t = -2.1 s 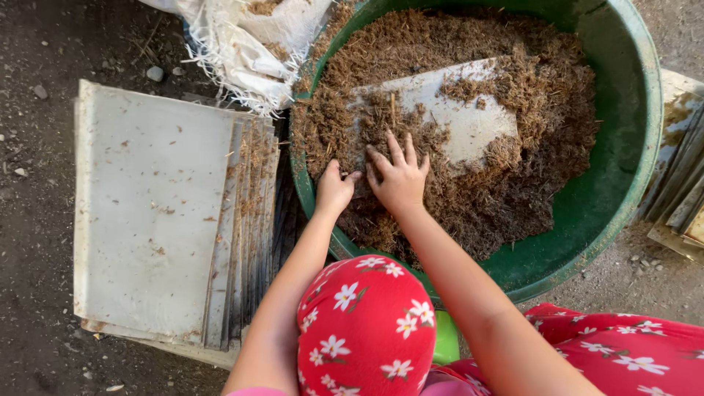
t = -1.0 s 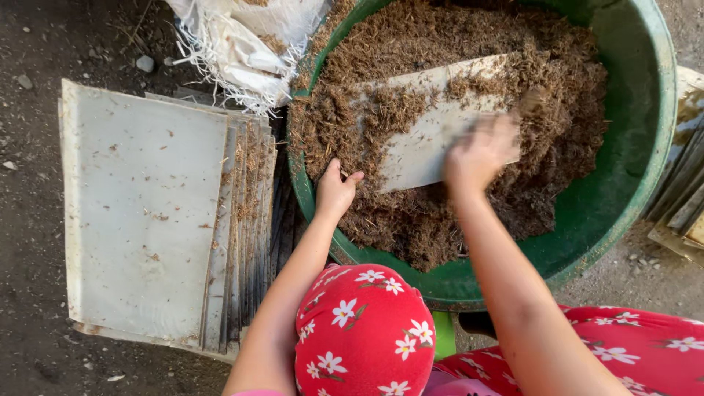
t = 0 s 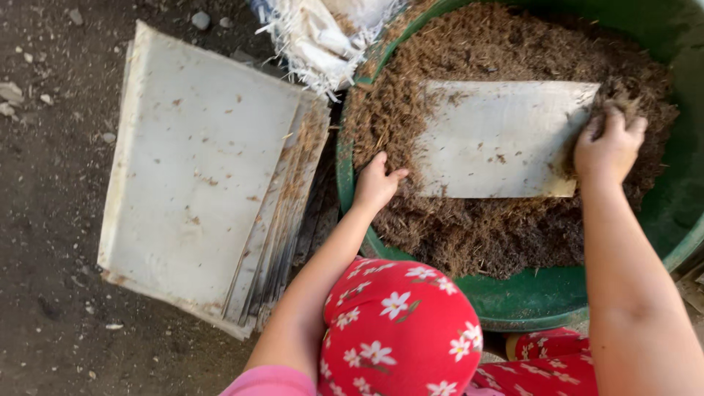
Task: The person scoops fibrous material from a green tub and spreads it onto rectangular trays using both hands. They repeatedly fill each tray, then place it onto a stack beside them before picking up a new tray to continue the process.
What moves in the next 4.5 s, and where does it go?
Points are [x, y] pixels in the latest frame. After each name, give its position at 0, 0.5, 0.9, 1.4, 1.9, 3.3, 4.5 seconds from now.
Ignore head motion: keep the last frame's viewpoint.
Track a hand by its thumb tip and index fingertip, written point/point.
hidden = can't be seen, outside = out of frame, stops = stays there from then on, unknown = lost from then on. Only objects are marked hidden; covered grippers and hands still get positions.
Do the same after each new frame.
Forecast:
rectangular metal tray with yellowish back: [495, 139] [515, 123] [512, 128] [501, 131] [476, 136] [453, 96] outside
brown fibrous material: [508, 143] [501, 138] [506, 129] [508, 136] [511, 149] [498, 132] [498, 132]
left hand: [406, 169]/[384, 151] [408, 180]/[405, 178] [400, 182]/[400, 165] [393, 187]/[397, 176] [396, 183]/[397, 181] [401, 108]/[379, 96] [534, 4]/outside
right hand: [596, 123]/[606, 106] [411, 177]/[412, 142] [409, 87]/[426, 57] [398, 170]/[402, 141] [543, 109]/[574, 84] [598, 189]/[610, 152] [658, 167]/[688, 119]

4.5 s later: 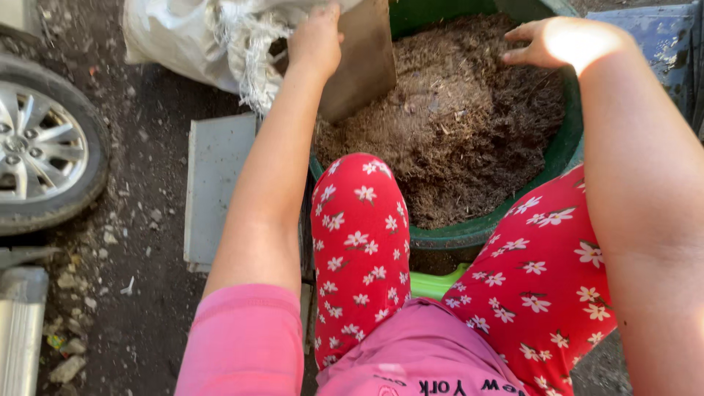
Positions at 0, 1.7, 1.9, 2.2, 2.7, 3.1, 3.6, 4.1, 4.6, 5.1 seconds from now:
rectangular metal tray with yellowish back: [354, 57] [293, 287] [285, 302] stops
rectangular metal tray with bluish sheen: [655, 55] [655, 55] [655, 55] [655, 55] [655, 55] [657, 86] [668, 91] outside outside [446, 81]
left hand: [336, 26]/[337, 7] [314, 310]/[314, 304] [247, 322]/[231, 325] [249, 205]/[229, 195] [339, 196]/[337, 171] [335, 203]/[336, 177] [344, 203]/[343, 175] [369, 188]/[365, 158] [374, 180]/[365, 150] [377, 184]/[354, 158]

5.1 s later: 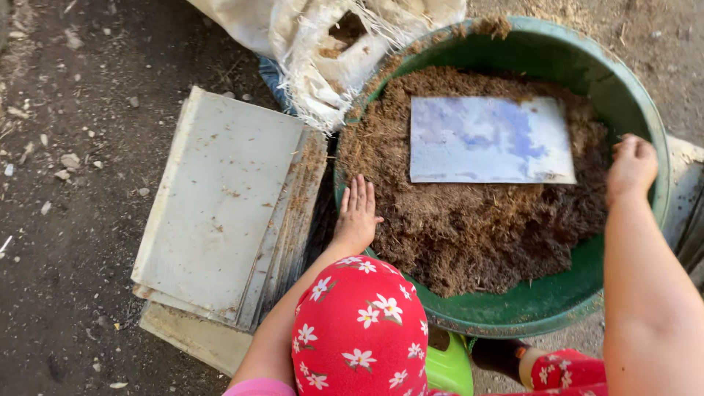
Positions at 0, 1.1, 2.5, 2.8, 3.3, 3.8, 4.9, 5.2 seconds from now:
rectangular metal tray with bluish sheen: [491, 140] [491, 140] [461, 170] [453, 174] [454, 172] [463, 176] [466, 173] [461, 180]
brown fibrous material: [473, 187] [479, 201] [494, 169] [487, 168] [485, 171] [477, 177] [474, 168] [476, 168]
left hand: [383, 217]/[368, 183] [399, 201]/[382, 171] [370, 204]/[357, 190] [374, 208]/[358, 194] [376, 201]/[362, 186] [384, 200]/[370, 186] [385, 192]/[377, 182] [385, 203]/[372, 188]
right hand: [629, 132]/[618, 133] [422, 274]/[433, 256] [413, 204]/[417, 177] [524, 175]/[536, 165] [487, 182]/[507, 152] [486, 251]/[519, 241] [389, 180]/[385, 160] [464, 145]/[463, 126]

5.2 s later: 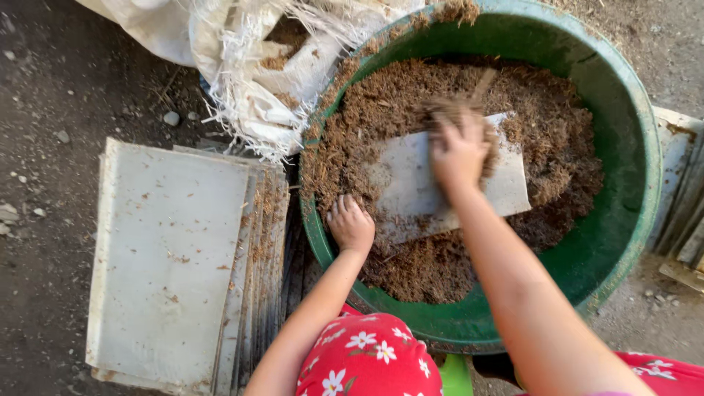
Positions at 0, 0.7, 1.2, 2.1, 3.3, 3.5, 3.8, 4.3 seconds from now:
brown fibrous material: [453, 176] [462, 180] [455, 178] [458, 183] [455, 180] [458, 179] [460, 174] [464, 194]
left hand: [362, 209]/[347, 194] [355, 206]/[342, 193] [359, 205]/[344, 192] [369, 231]/[351, 206] [362, 233]/[338, 204] [361, 233]/[337, 204] [362, 228]/[341, 201] [365, 210]/[347, 193]
right hand: [439, 142]/[437, 120] [417, 147]/[409, 125] [499, 181]/[513, 169] [379, 217]/[365, 192] [384, 275]/[420, 252] [386, 277]/[420, 256] [418, 264]/[427, 246] [443, 228]/[460, 205]

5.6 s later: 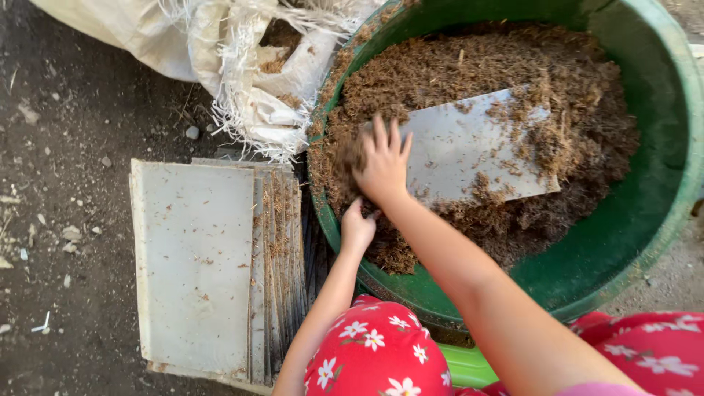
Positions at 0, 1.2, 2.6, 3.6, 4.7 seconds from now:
rectangular metal tray with bluish sheen: [462, 148] [481, 127] [560, 76] [442, 131] [439, 145]
brown fibrous material: [479, 148] [500, 171] [500, 171] [487, 164] [465, 145]
left hand: [377, 212]/[363, 197] [385, 52]/[387, 42] [423, 96]/[427, 90] [375, 190]/[366, 178] [379, 205]/[360, 194]
right hand: [361, 167]/[371, 131] [420, 233]/[468, 209] [406, 254]/[435, 221] [444, 223]/[453, 205] [444, 153]/[453, 121]

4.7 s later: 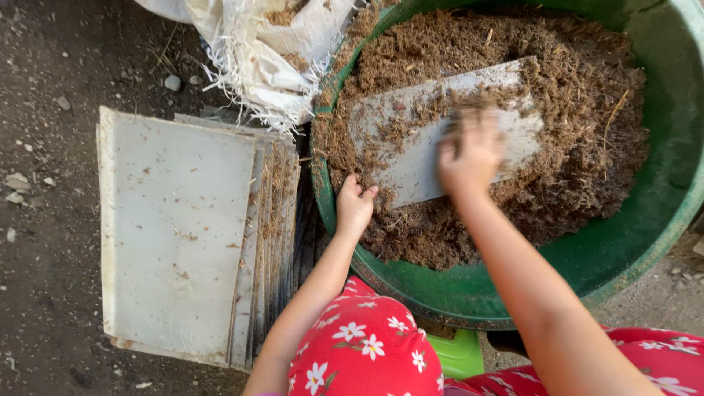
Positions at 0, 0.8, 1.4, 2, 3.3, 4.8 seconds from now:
rectangular metal tray with bluish sheen: [445, 132] [443, 139] [450, 135] [459, 123] [467, 129] [458, 129]
brown fibrous material: [484, 137] [488, 136] [486, 142] [488, 136] [468, 131] [480, 135]
left hand: [374, 187]/[355, 174] [369, 190]/[354, 179] [369, 189]/[349, 177] [387, 184]/[374, 169] [394, 195]/[389, 186] [383, 193]/[376, 182]
right hand: [451, 142]/[465, 108] [467, 79]/[476, 54] [559, 113]/[570, 87] [562, 170]/[573, 152] [426, 89]/[423, 74] [413, 97]/[416, 70]

